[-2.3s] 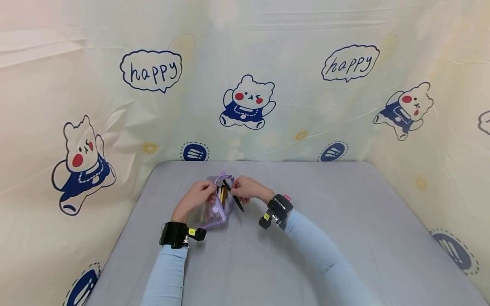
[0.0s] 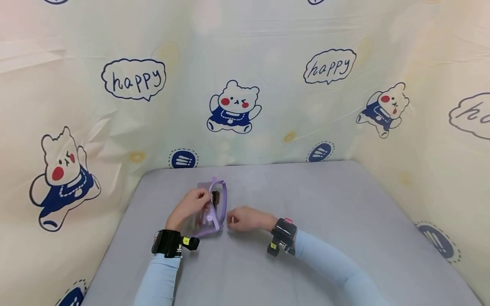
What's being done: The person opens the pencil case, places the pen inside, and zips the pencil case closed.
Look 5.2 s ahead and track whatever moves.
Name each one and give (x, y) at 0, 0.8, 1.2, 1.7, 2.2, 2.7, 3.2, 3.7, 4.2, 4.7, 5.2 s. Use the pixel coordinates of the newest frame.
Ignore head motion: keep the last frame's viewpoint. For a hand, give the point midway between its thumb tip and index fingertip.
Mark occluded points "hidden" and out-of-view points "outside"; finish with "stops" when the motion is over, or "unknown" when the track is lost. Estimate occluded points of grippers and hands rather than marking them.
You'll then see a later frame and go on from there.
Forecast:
left hand: (203, 199) (203, 222) (205, 228) (204, 232) (204, 232) (207, 233) stops
right hand: (221, 226) (219, 231) (219, 232) (219, 234) (219, 235) (218, 232) (217, 229) (220, 230) (216, 228) (218, 220) (218, 212)

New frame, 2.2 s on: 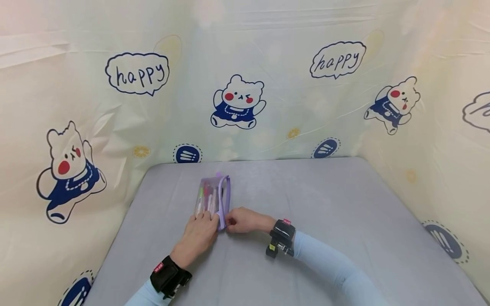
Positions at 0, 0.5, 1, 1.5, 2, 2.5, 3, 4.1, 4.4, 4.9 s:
right hand: (222, 230) (221, 228) (220, 225) (222, 225) (219, 223) (221, 216) (221, 208) (224, 188) (225, 183) (231, 173)

